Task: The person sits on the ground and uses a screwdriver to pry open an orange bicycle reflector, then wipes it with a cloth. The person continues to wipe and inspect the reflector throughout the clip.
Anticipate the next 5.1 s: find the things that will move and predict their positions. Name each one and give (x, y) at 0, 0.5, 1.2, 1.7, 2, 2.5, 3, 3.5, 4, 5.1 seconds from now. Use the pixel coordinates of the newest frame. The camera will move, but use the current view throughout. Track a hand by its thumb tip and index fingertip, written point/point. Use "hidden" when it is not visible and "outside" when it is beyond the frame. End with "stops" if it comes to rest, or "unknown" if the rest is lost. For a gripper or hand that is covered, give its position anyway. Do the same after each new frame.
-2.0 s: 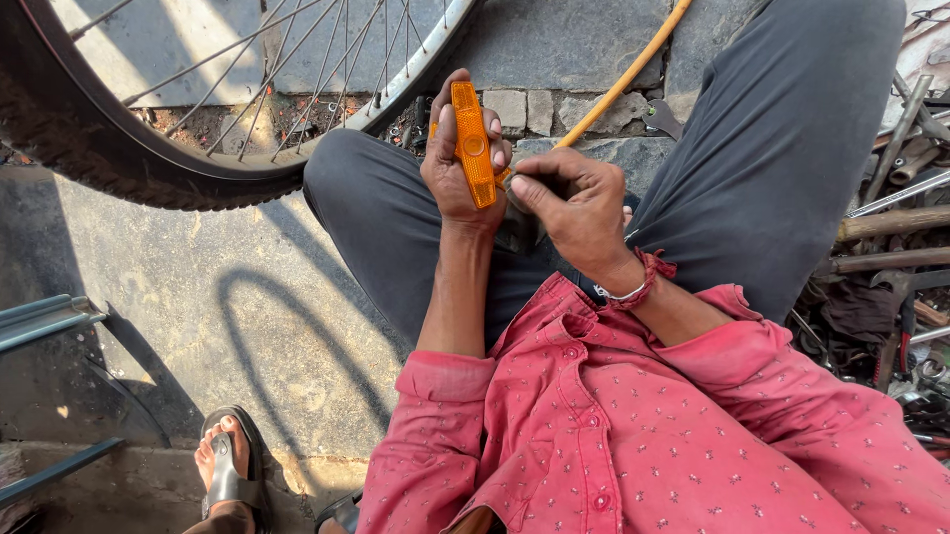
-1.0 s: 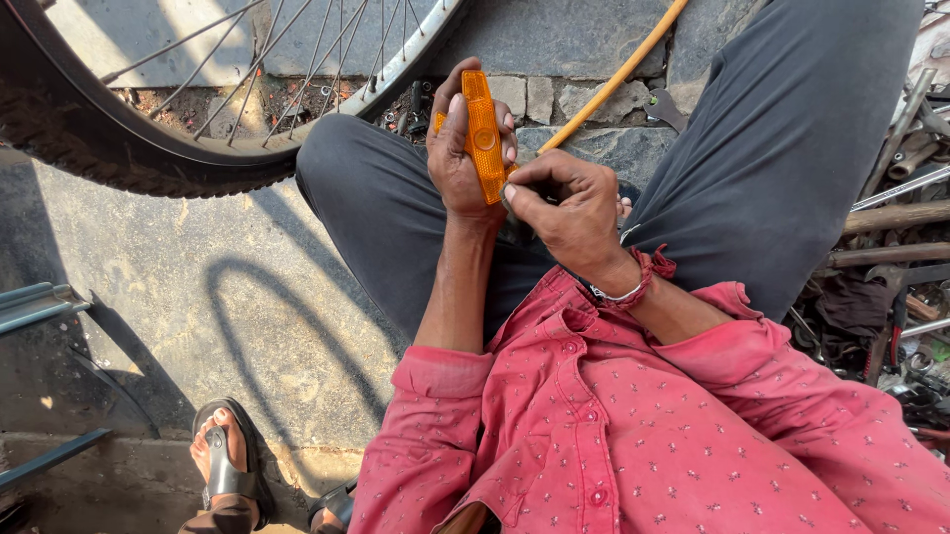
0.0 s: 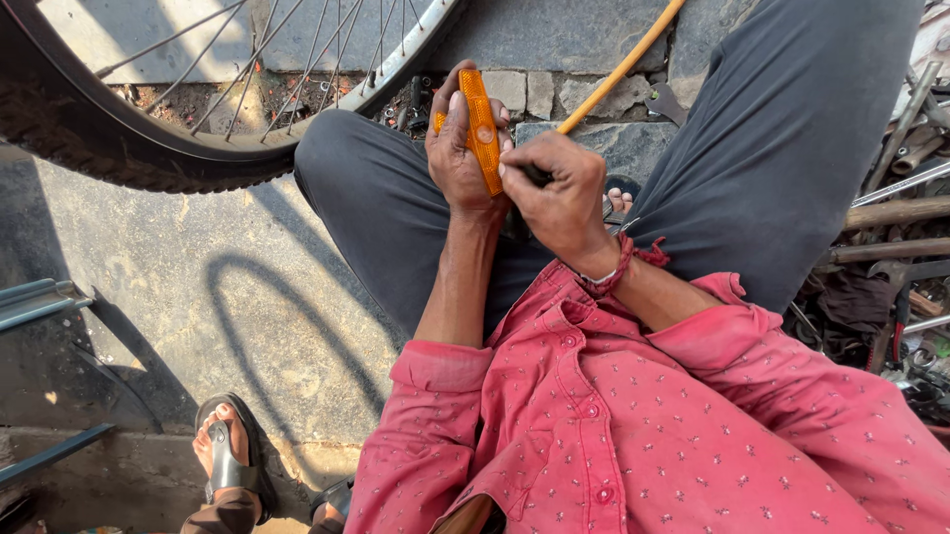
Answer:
left hand: (445, 99)/(463, 66) (431, 96)/(450, 60) (434, 92)/(453, 55) (439, 95)/(459, 57) (450, 95)/(468, 60) (451, 96)/(468, 63) (452, 97)/(472, 64) (457, 97)/(476, 63) (434, 95)/(457, 56) (462, 86)/(479, 53)
right hand: (509, 173)/(508, 166) (515, 180)/(514, 170) (520, 174)/(507, 164) (507, 182)/(506, 174) (505, 174)/(509, 174) (505, 180)/(510, 179) (506, 179)/(510, 179) (509, 176)/(515, 178) (536, 155)/(536, 146) (513, 163)/(515, 154)

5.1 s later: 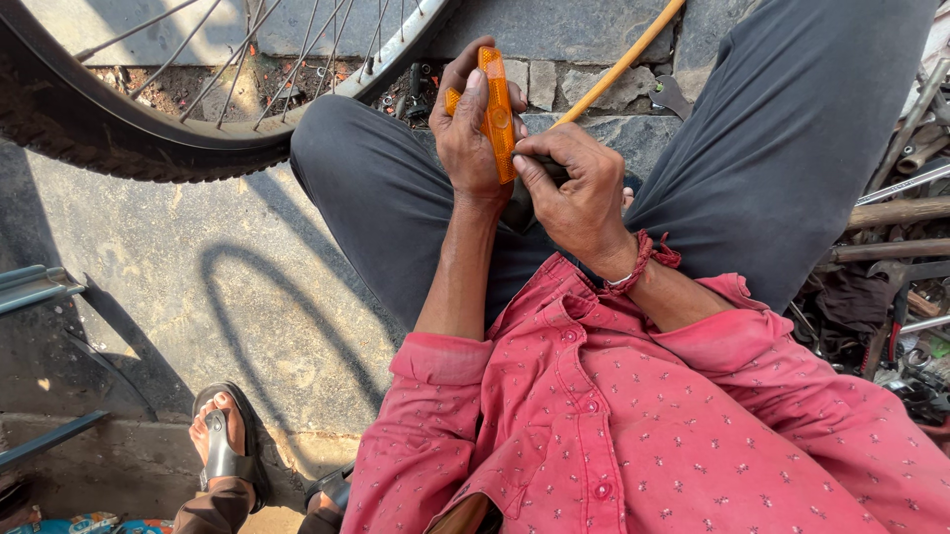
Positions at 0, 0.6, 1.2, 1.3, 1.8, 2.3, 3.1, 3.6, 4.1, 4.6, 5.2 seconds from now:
orange bicycle reflector pieces: (497, 116) (481, 113) (492, 122) (493, 124) (486, 123) (487, 126) (492, 132) (490, 125) (481, 125) stops
left hand: (469, 76)/(487, 42) (447, 79)/(469, 42) (462, 87)/(481, 55) (463, 86)/(483, 54) (485, 76)/(474, 69) (431, 69)/(478, 70) (447, 73)/(486, 81) (447, 78)/(484, 85) (426, 72)/(466, 78) (430, 81)/(470, 84) (430, 79)/(468, 86)
right hand: (520, 157)/(522, 148) (521, 169)/(521, 156) (514, 170)/(515, 163) (513, 174)/(512, 166) (515, 176)/(511, 153) (536, 154)/(540, 148) (510, 173)/(515, 173) (510, 170)/(517, 166) (528, 161)/(529, 155) (516, 165)/(514, 167) (517, 165)/(517, 171)

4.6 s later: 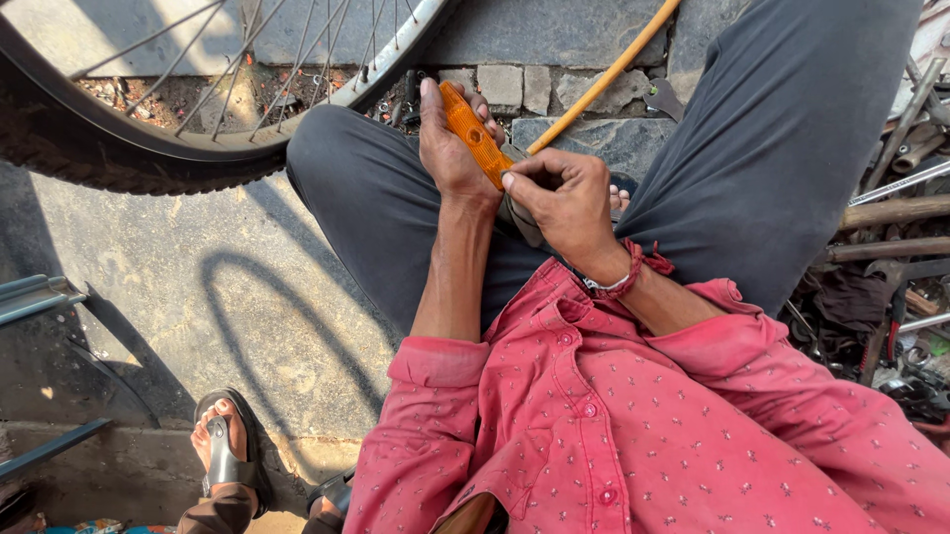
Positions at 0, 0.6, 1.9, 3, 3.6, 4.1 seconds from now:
orange bicycle reflector pieces: (475, 136) (474, 139) (478, 132) (495, 135) (491, 132) (487, 132)
dark grey-green cloth rag: (521, 211) (522, 212) (523, 208) (531, 214) (523, 207) (527, 192)
left hand: (421, 89)/(460, 92) (421, 87)/(458, 94) (422, 82)/(467, 85) (453, 87)/(490, 97) (446, 81)/(491, 91) (444, 88)/(489, 101)

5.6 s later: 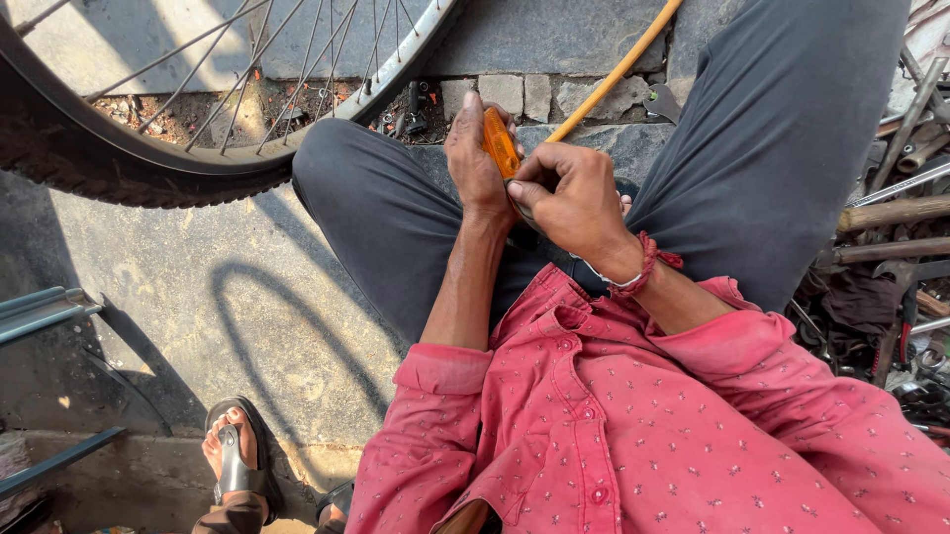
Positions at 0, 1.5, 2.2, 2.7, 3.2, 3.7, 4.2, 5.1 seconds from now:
orange bicycle reflector pieces: (500, 144) (529, 115) (530, 158) (534, 160) (537, 151) (533, 131) (548, 134) (541, 135)
dark grey-green cloth rag: (530, 211) (540, 195) (555, 184) (561, 183) (564, 164) (574, 140) (573, 150) (568, 146)
left hand: (466, 97)/(503, 117) (540, 111)/(541, 96) (549, 172)/(556, 146) (552, 171)/(557, 151) (555, 167)/(556, 145) (545, 146)/(545, 123) (564, 146)/(558, 117) (554, 147)/(543, 121)
right hand: (518, 174)/(523, 173) (561, 126)/(563, 127) (552, 134)/(557, 127) (549, 136)/(554, 127) (559, 103)/(568, 112) (581, 115)/(592, 85) (576, 108)/(569, 92) (565, 106)/(573, 96)

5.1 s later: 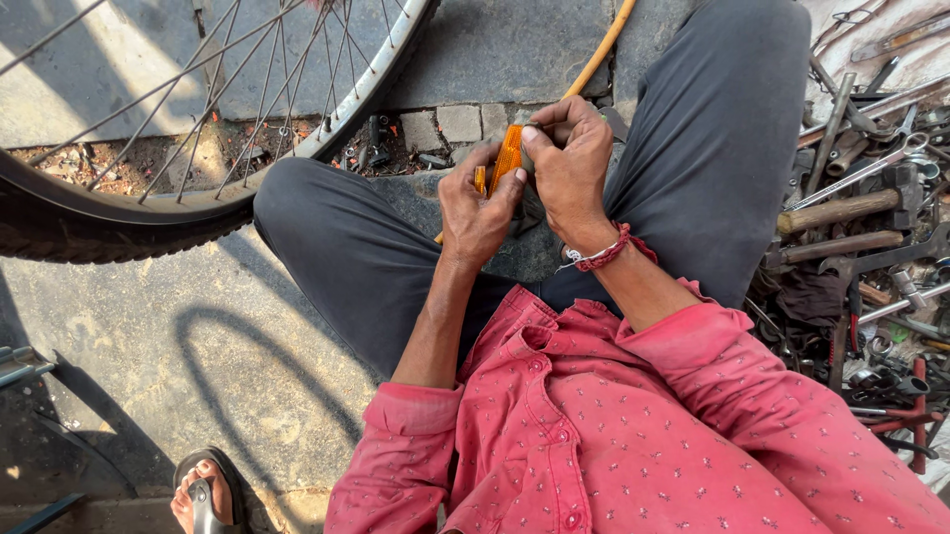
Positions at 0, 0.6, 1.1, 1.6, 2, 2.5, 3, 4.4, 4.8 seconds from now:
orange bicycle reflector pieces: (506, 160) (501, 157) (501, 153) (499, 158) (505, 157) (500, 160) (498, 161) (524, 169) (509, 156)
left hand: (519, 171)/(508, 147) (520, 165)/(512, 149) (514, 158)/(507, 136) (509, 159)/(505, 125) (520, 166)/(507, 127) (515, 173)/(505, 135) (511, 168)/(504, 134) (540, 183)/(529, 145) (520, 167)/(510, 129)
right hand: (527, 132)/(534, 123) (574, 97)/(586, 87) (545, 116)/(556, 107) (535, 125)/(535, 116) (534, 127)/(536, 122) (521, 141)/(524, 142) (546, 121)/(548, 112) (545, 116)/(552, 115) (544, 127)/(546, 115)

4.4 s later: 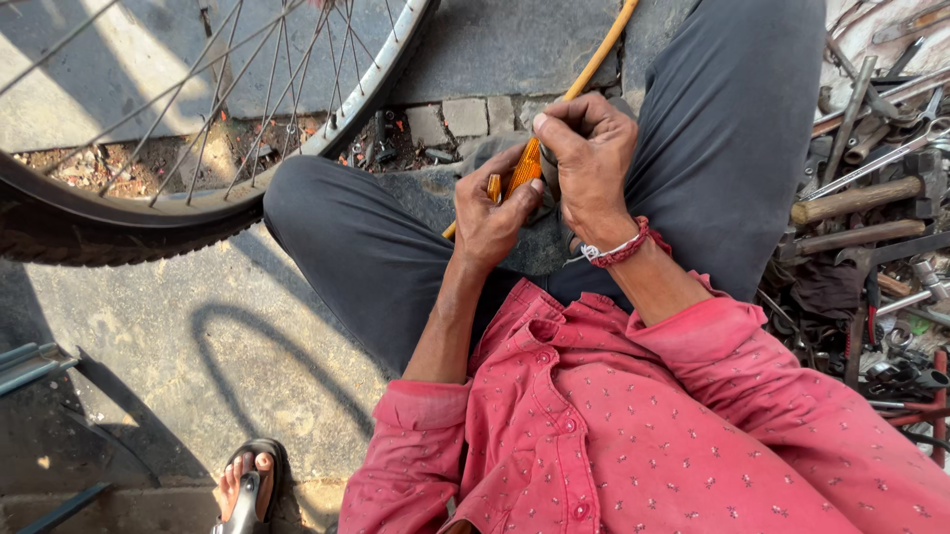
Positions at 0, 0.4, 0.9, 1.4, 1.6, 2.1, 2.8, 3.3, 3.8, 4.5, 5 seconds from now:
orange bicycle reflector pieces: (521, 169) (505, 157) (504, 163) (505, 163) (507, 164) (503, 162) stops
dark grey-green cloth rag: (548, 172) (536, 166) (533, 186) (535, 180) (536, 185) (533, 185) (534, 179) (545, 163) (528, 183) (535, 177) (536, 168)
left hand: (537, 183)/(525, 145) (516, 168)/(505, 130) (516, 173)/(501, 132) (518, 174)/(502, 133) (521, 176)/(506, 136) (518, 176)/(504, 135) (516, 169)/(505, 133) (514, 166)/(504, 131) (512, 172)/(500, 133) (519, 173)/(506, 134) (520, 176)/(509, 136)
right hand: (540, 116)/(547, 114) (538, 127)/(540, 115) (521, 143)/(524, 139) (524, 130)/(528, 129) (526, 131)/(530, 131) (524, 136)/(526, 135) (521, 129)/(523, 128) (552, 102)/(557, 101) (516, 135)/(519, 132) (522, 126)/(525, 125) (536, 124)/(540, 119)

